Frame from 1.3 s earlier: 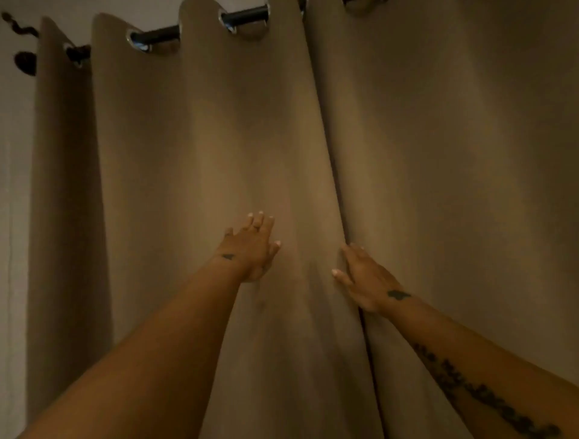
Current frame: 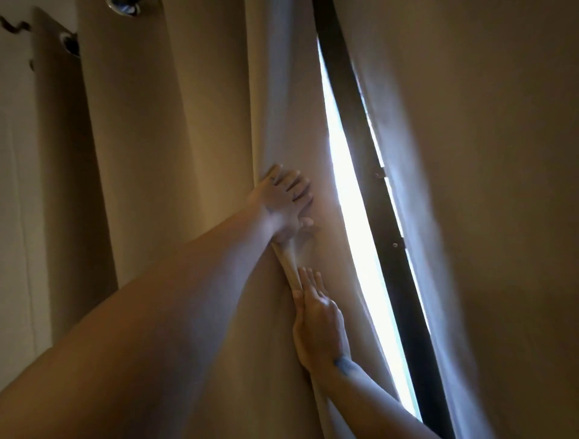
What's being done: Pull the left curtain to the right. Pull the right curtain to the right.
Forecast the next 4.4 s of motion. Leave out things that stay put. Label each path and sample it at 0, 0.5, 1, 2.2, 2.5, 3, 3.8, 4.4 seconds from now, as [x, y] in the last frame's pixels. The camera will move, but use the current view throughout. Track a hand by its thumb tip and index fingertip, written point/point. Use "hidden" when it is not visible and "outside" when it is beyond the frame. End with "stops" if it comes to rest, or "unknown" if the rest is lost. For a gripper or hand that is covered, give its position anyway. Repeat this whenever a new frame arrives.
tan grommet curtain panel: [213, 199] [177, 232] [118, 261] [91, 277] [114, 291] hidden hidden hidden
tan grommet curtain panel: [493, 208] [493, 208] [493, 208] [493, 208] [493, 208] [493, 208] outside outside
left hand: [314, 216]/[315, 186] [231, 236]/[233, 204] [142, 257]/[149, 230] [112, 265]/[118, 239] [149, 257]/[151, 229] [272, 293]/[286, 276] outside/[546, 279] outside
right hand: [300, 278]/[300, 265] [215, 300]/[214, 277] [120, 314]/[126, 293] [82, 320]/[102, 304] [175, 308]/[200, 283] [330, 220]/[337, 194] [457, 176]/[447, 142] outside

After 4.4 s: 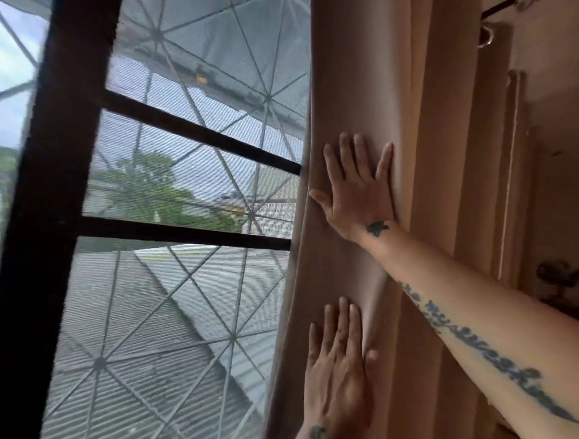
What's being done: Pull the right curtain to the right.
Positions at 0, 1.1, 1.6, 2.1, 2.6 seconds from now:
tan grommet curtain panel: [389, 226] [431, 272] [448, 270] [442, 278] [438, 291]
left hand: [370, 336]/[349, 291] [440, 304]/[433, 306] [457, 318]/[446, 307] [452, 320]/[432, 302] [408, 356]/[394, 361]
right hand: [313, 188]/[329, 143] [408, 220]/[427, 194] [424, 230]/[444, 208] [417, 234]/[436, 212] [404, 251]/[427, 227]

